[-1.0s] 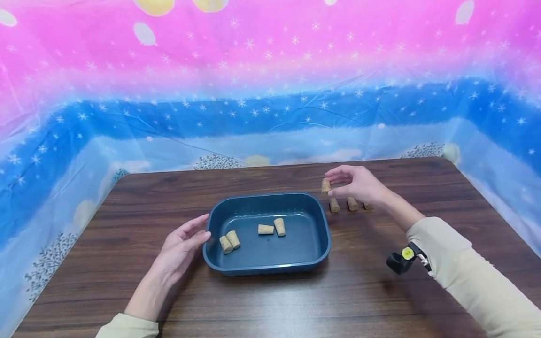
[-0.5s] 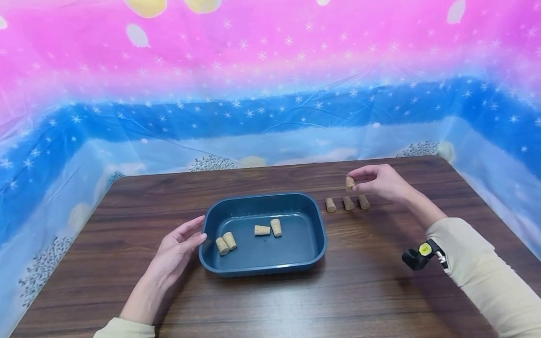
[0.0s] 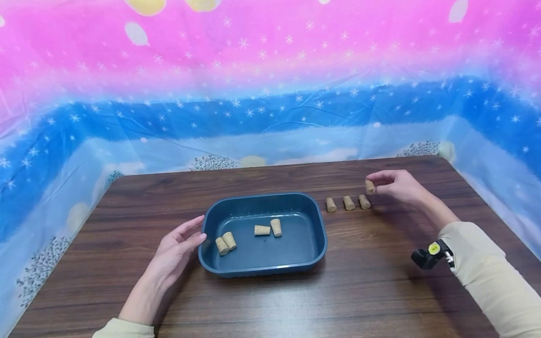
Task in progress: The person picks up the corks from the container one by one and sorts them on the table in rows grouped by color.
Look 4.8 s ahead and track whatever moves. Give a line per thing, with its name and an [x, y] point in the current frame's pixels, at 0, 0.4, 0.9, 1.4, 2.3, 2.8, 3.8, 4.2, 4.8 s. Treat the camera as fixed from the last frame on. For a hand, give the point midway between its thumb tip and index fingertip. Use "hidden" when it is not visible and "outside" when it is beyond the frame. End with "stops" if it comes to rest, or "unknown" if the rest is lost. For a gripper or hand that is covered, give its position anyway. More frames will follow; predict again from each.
dark brown cork: [370, 187] [378, 197] stops
right hand: [360, 183] [366, 191] [368, 196] [367, 196] [363, 177] [320, 184] [267, 216] [266, 225] [267, 219]

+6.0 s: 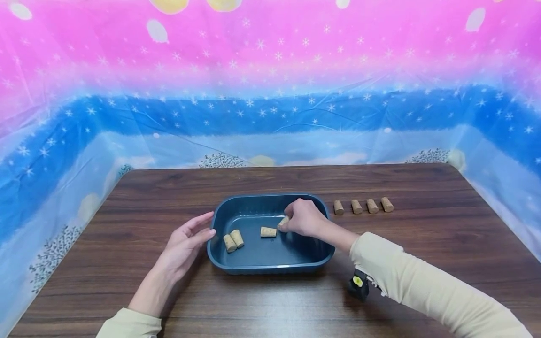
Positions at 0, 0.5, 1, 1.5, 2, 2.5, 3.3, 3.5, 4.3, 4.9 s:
light tan cork: [283, 223] [286, 213] [297, 203] [323, 195] [340, 208] [345, 227] [345, 231] stops
right hand: [278, 224] [280, 211] [291, 201] [313, 192] [331, 206] [335, 224] [336, 226] [334, 227] [330, 209] [291, 210]

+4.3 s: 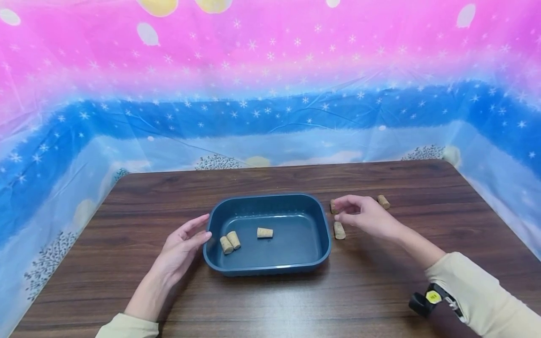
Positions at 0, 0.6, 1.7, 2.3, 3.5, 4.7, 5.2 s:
light tan cork: [265, 233] [265, 233] [264, 233] [262, 233] [267, 214] [323, 201] [346, 209]
right hand: [326, 208] [287, 211] [257, 231] [255, 225] [263, 210] [318, 198] [337, 206]

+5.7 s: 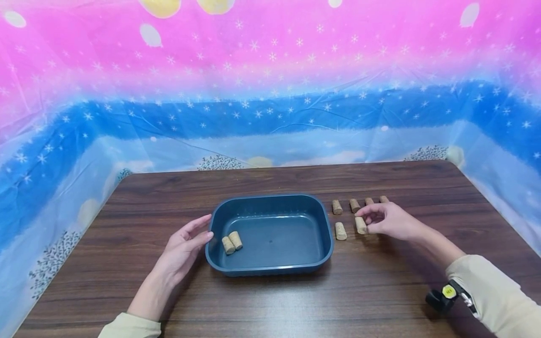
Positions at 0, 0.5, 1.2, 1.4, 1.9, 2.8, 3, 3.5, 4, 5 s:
light tan cork: [236, 240] [236, 240] [236, 240] [236, 240] [236, 240] [236, 240] [236, 240] [236, 240] [236, 239] [251, 229]
right hand: [352, 220] [354, 224] [355, 224] [355, 224] [353, 222] [314, 202] [293, 207] [256, 220] [235, 233] [245, 227]

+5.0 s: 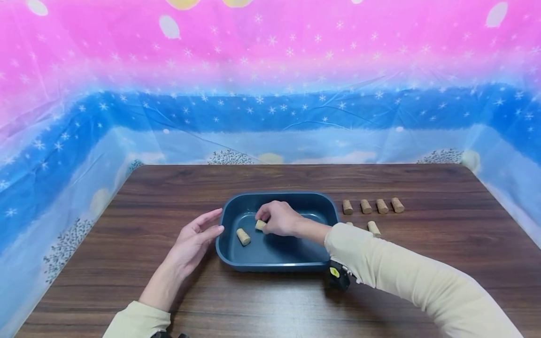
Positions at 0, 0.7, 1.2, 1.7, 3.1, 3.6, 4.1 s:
light tan cork: [261, 225] [262, 233] [263, 231] [267, 224] [331, 195] [358, 201] [386, 213]
right hand: [255, 223] [255, 224] [255, 226] [260, 219] [323, 194] [349, 199] [374, 211]

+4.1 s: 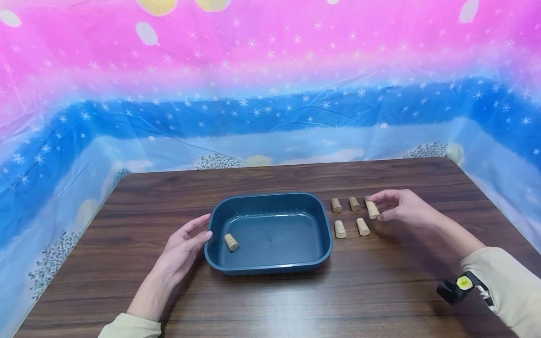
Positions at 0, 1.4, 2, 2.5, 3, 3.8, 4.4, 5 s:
light tan cork: [372, 209] [379, 224] stops
right hand: [362, 208] [368, 221] [368, 220] [370, 216] [345, 204] [271, 207] [241, 216] [225, 231]

